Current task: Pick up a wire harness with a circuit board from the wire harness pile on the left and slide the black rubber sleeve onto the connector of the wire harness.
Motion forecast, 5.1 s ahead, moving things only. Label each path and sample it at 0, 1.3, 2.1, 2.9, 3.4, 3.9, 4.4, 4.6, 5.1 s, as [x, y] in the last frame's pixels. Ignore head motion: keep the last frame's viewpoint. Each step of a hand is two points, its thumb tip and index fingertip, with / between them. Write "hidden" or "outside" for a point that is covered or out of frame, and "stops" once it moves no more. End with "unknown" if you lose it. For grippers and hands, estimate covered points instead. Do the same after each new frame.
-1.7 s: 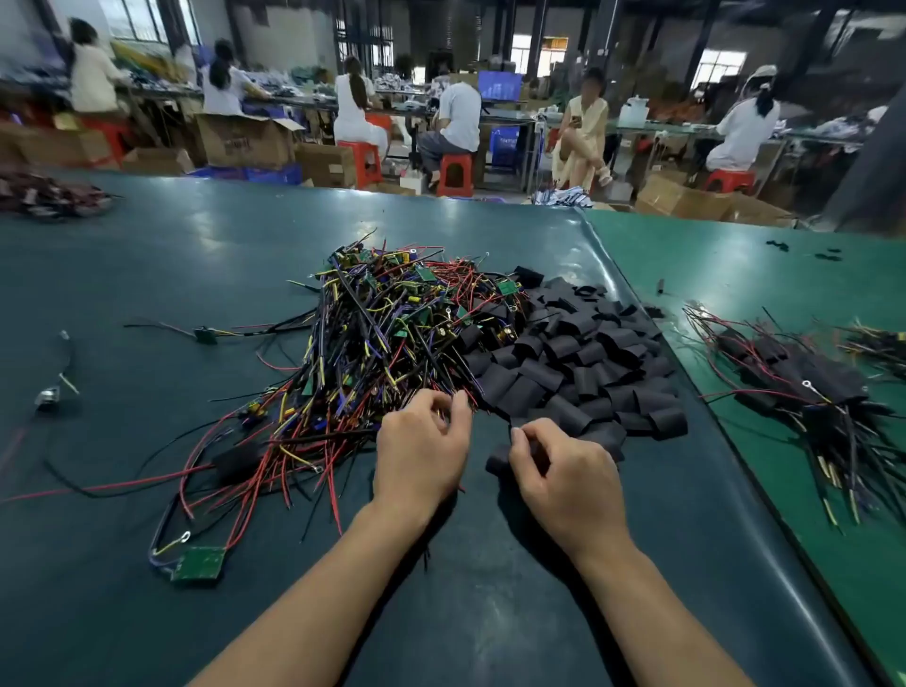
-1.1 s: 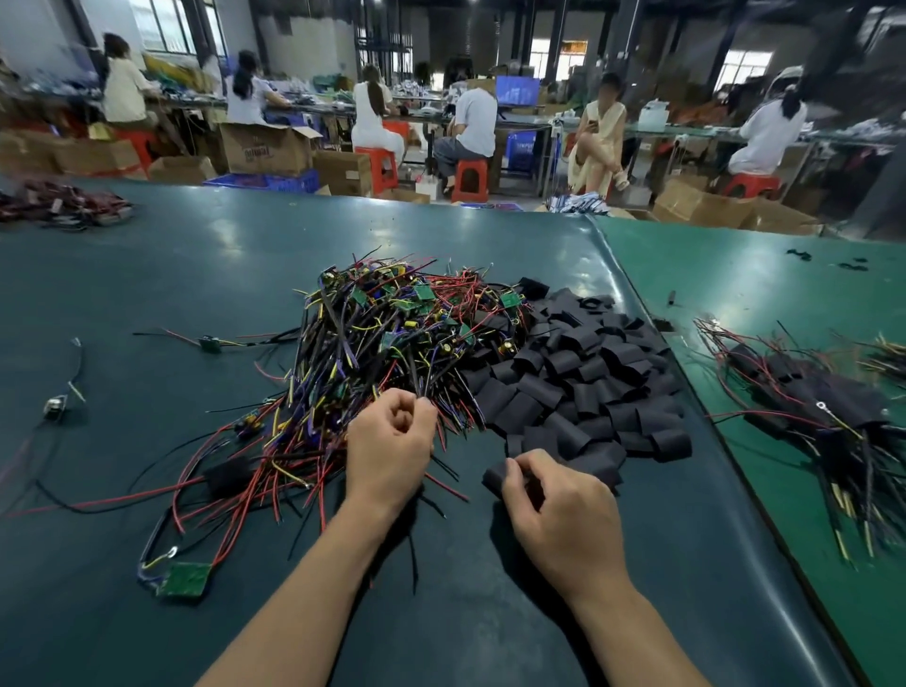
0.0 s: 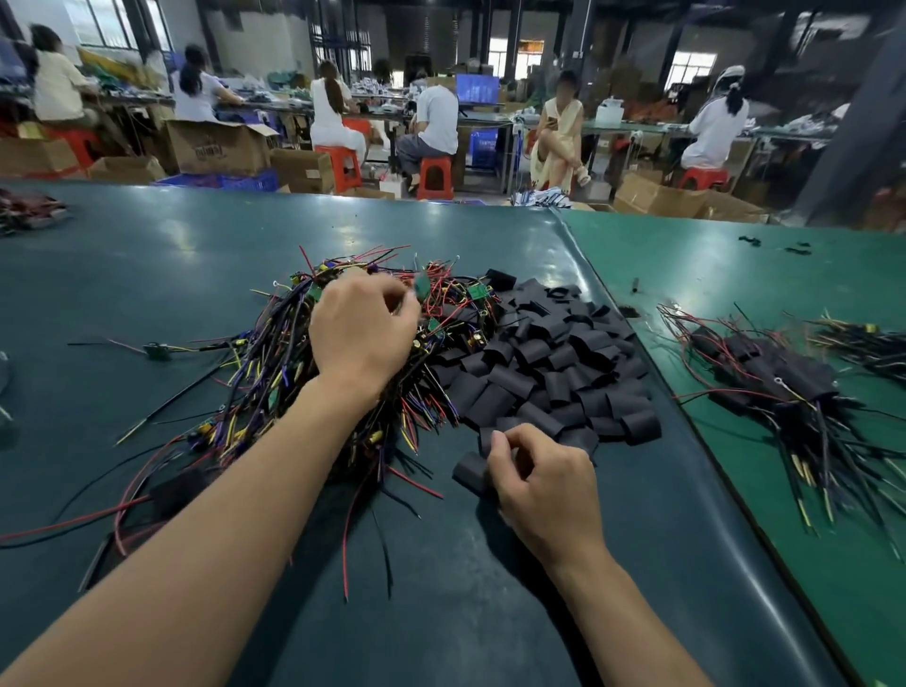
wire harness with circuit board: [419, 286] [522, 414] [552, 411] [594, 406] [645, 403] [639, 404] [637, 400] [628, 401] [632, 410]
black rubber sleeve: hidden hidden hidden [507, 458] [462, 396] [488, 413] [475, 396] [477, 401] [484, 413]
left hand: [408, 284]/[406, 289] [493, 402]/[507, 402] [495, 416]/[514, 410] [527, 477]/[519, 439] [479, 413]/[463, 360] [505, 429]/[483, 369] [492, 415]/[462, 364] [492, 420]/[472, 371] [497, 430]/[486, 380]
right hand: [497, 434]/[505, 465] [563, 396]/[557, 405] [566, 400]/[561, 410] [609, 403]/[601, 393] [662, 396]/[659, 392] [660, 397]/[656, 396] [655, 390]/[651, 386] [647, 390]/[643, 384] [655, 399]/[649, 397]

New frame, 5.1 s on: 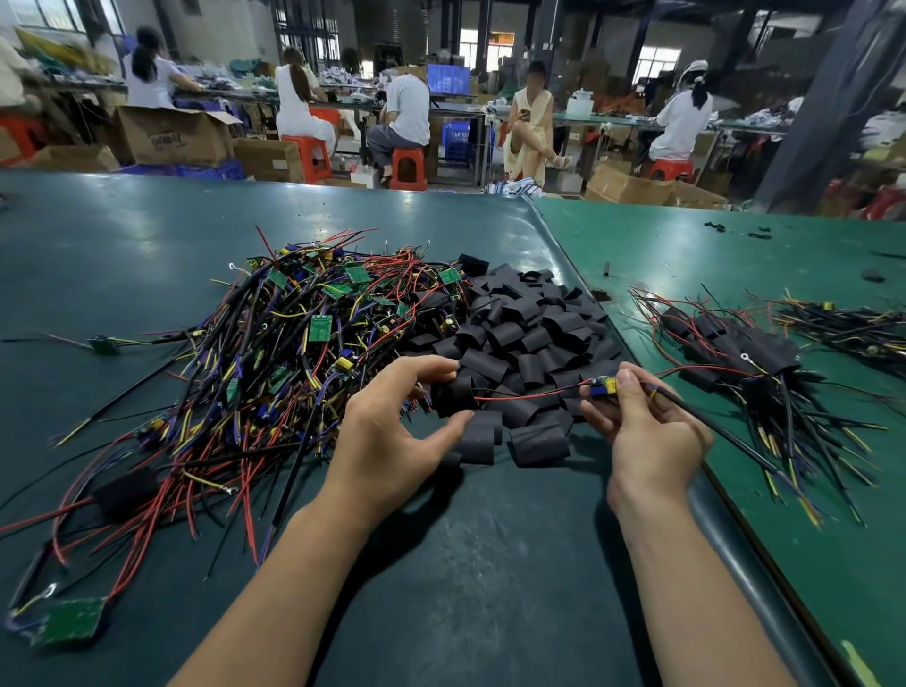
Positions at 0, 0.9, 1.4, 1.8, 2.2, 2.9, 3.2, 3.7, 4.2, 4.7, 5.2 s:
wire harness with circuit board: [602, 387] [505, 403] [500, 415] [508, 408] [507, 410] [510, 410] [510, 412] [511, 418] [511, 431] [516, 420] [510, 421]
black rubber sleeve: [453, 394] [474, 410] [469, 425] [477, 413] [482, 414] [488, 414] [491, 418] [494, 426] [498, 442] [500, 426] [494, 422]
left hand: [467, 411]/[454, 360] [483, 428]/[484, 379] [491, 440]/[493, 379] [485, 434]/[464, 391] [484, 430]/[473, 390] [479, 434]/[460, 396] [486, 447]/[465, 397] [493, 455]/[480, 410] [508, 470]/[492, 416] [501, 451]/[484, 405] [485, 438]/[476, 395]
right hand: [624, 376]/[619, 373] [517, 387]/[520, 394] [509, 398]/[506, 402] [518, 389]/[521, 399] [511, 391]/[505, 401] [513, 391]/[510, 400] [514, 393]/[508, 402] [507, 401]/[504, 411] [504, 412]/[511, 428] [506, 400]/[506, 414] [511, 402]/[498, 400]

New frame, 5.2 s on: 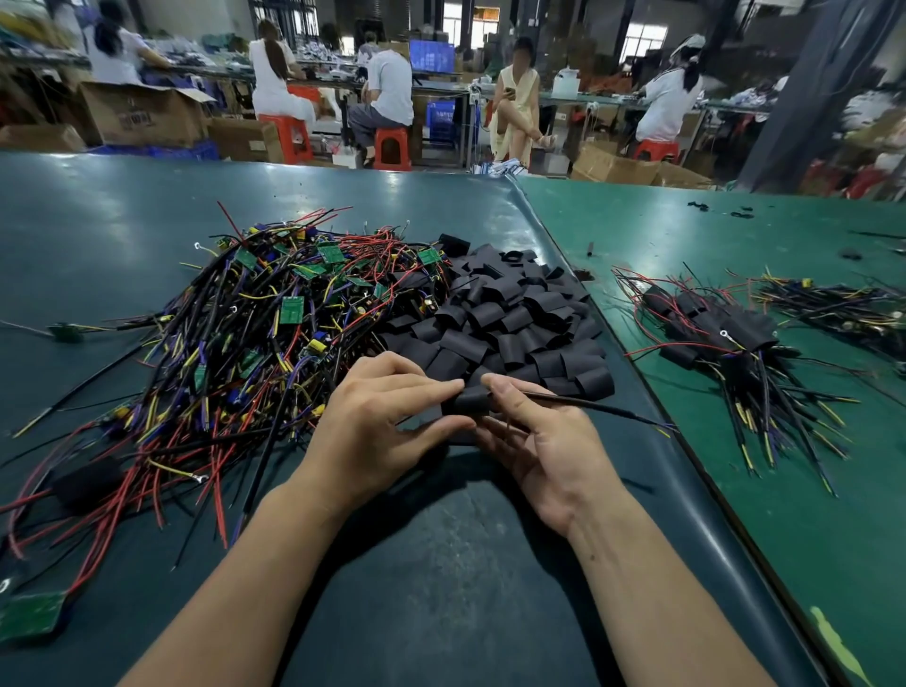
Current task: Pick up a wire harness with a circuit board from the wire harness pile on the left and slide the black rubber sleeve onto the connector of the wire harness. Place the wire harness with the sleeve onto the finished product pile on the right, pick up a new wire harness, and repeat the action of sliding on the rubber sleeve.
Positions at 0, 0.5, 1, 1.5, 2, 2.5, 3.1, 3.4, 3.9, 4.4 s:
wire harness with circuit board: [484, 399] [483, 385] [717, 407] [705, 422] stops
black rubber sleeve: [469, 401] [473, 383] [714, 403] [702, 416] stops
wire harness with circuit board: hidden hidden hidden hidden hidden [350, 377] [385, 405] [323, 276] [380, 296] [485, 374]
left hand: [463, 418]/[454, 375] [449, 384]/[436, 355] [453, 385]/[442, 372] [462, 422]/[459, 394] [348, 362]/[320, 331] [361, 362]/[351, 362] [399, 386]/[377, 380] [337, 286]/[334, 271] [370, 309]/[389, 304] [472, 397]/[466, 360]
right hand: [489, 381]/[476, 380] [490, 378]/[485, 393] [683, 386]/[675, 390] [551, 379]/[554, 376] [528, 383]/[531, 375] [519, 381]/[512, 377] [483, 388]/[475, 385] [457, 408]/[446, 408] [504, 386]/[465, 380] [491, 377]/[482, 355]

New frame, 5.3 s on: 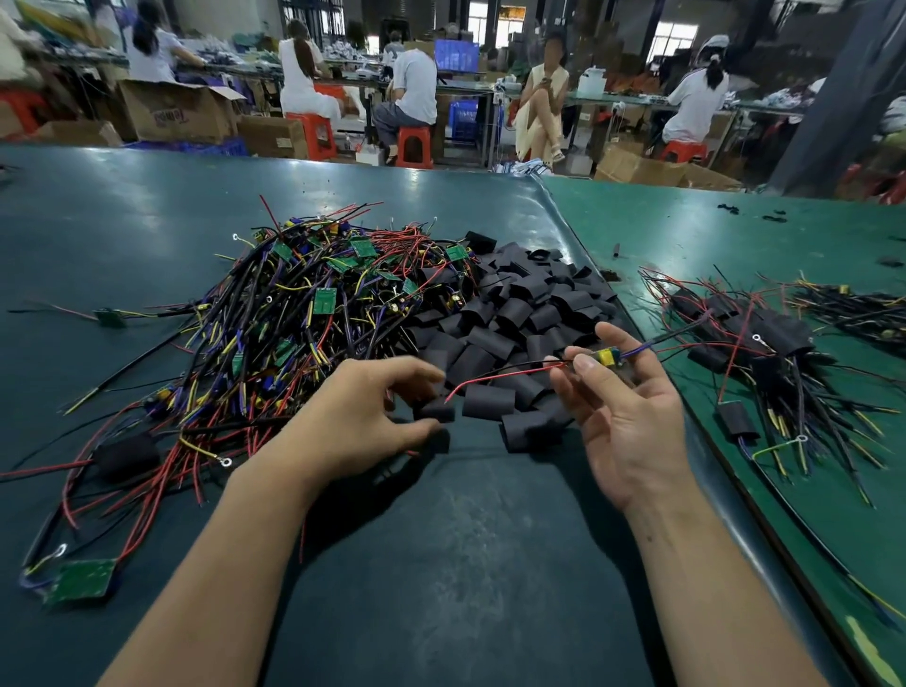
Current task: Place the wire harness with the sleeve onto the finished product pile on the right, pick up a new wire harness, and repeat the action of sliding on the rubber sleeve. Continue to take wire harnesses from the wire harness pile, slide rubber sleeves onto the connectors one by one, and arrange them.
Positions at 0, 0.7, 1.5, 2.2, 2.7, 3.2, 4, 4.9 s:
wire harness with circuit board: [606, 358] [626, 361] [519, 365] [523, 365] [509, 366] [511, 378] [611, 339] [723, 383]
black rubber sleeve: [433, 411] [444, 377] [481, 377] [494, 385] [487, 383] [497, 387] [605, 335] [720, 381]
left hand: [436, 425]/[448, 381] [450, 397]/[449, 339] [488, 398]/[499, 340] [507, 406]/[498, 359] [498, 396]/[493, 369] [508, 402]/[502, 373] [486, 375]/[489, 365] [400, 366]/[385, 334]
right hand: [576, 360]/[594, 328] [589, 356]/[614, 334] [525, 367]/[513, 343] [533, 364]/[526, 354] [515, 371]/[506, 356] [518, 376]/[494, 354] [610, 348]/[620, 340] [619, 363]/[616, 360]

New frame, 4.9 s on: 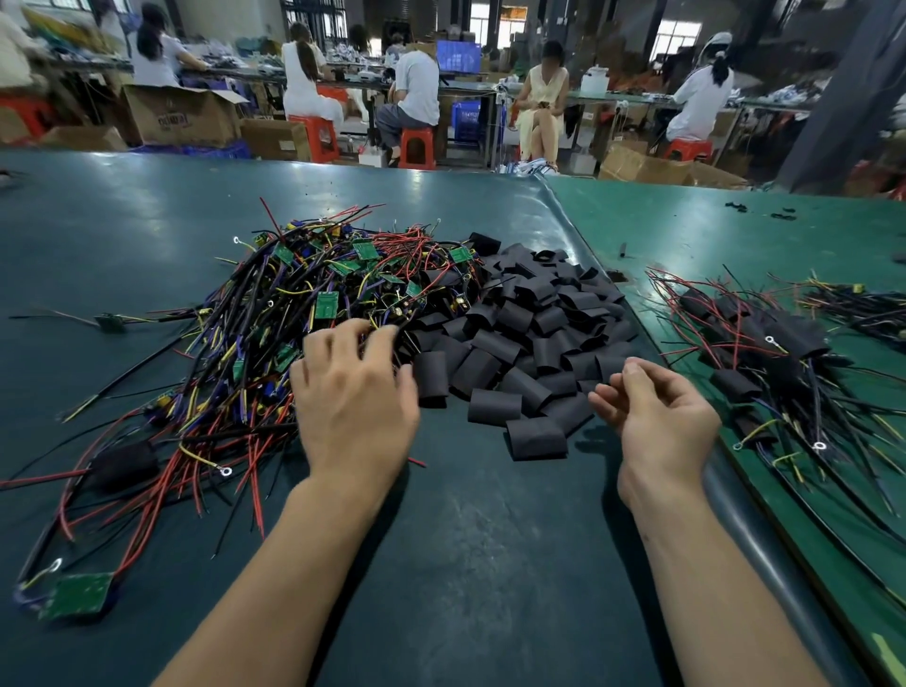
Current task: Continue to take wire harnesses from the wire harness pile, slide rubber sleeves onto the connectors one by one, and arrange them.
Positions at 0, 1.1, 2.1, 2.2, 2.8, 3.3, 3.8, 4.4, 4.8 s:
wire harness with circuit board: hidden hidden hidden hidden [367, 358] [535, 377] [632, 358] [580, 366] [608, 358]
black rubber sleeve: [535, 438] [535, 438] [535, 438] [535, 438] [535, 438] [540, 439] [544, 441] [499, 414] [459, 372]
left hand: [405, 371]/[389, 338] [270, 329]/[254, 317] [315, 346]/[297, 310] [289, 346]/[288, 319] [386, 351]/[372, 348] [526, 412]/[535, 383] [555, 449]/[553, 416] [504, 430]/[504, 376] [466, 393]/[463, 333]
right hand: [629, 366]/[626, 363] [569, 374]/[561, 371] [559, 379]/[548, 374] [561, 380]/[550, 376] [559, 379]/[548, 376] [523, 400]/[533, 331] [658, 340]/[629, 317] [586, 350]/[562, 349] [611, 340]/[593, 343]

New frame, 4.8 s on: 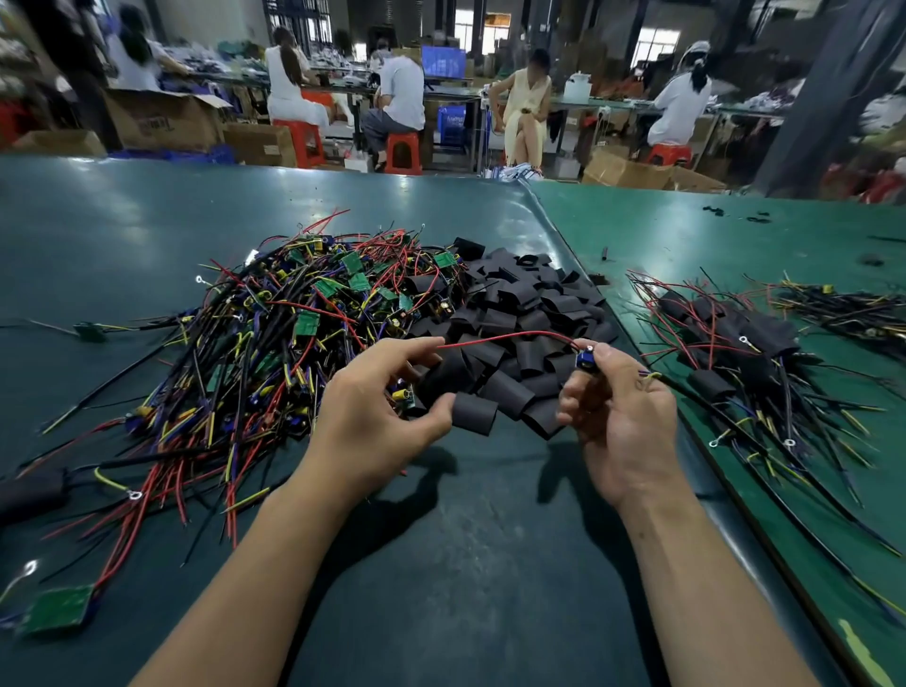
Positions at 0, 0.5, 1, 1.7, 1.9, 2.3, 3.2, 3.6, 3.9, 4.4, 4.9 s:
wire harness with circuit board: [587, 360] [603, 361] [589, 369] [585, 368] [583, 367] [591, 365] [603, 365] [580, 370] [528, 382] [526, 379] [518, 380]
black rubber sleeve: [443, 375] [430, 356] [429, 360] [430, 373] [427, 374] [430, 375] [429, 361] [437, 375] [460, 395] [480, 386] [476, 388]
left hand: [450, 396]/[446, 337] [439, 378]/[426, 329] [431, 385]/[420, 322] [436, 396]/[423, 331] [435, 395]/[420, 331] [437, 398]/[426, 337] [434, 384]/[420, 326] [439, 398]/[431, 333] [464, 417]/[468, 356] [480, 412]/[480, 358] [479, 406]/[472, 355]
right hand: [590, 342]/[573, 345] [603, 345]/[592, 348] [586, 350]/[573, 352] [584, 353]/[571, 348] [582, 356]/[570, 349] [589, 352]/[578, 345] [602, 353]/[591, 345] [578, 357]/[564, 353] [536, 367]/[508, 367] [535, 367]/[502, 361] [537, 374]/[535, 377]

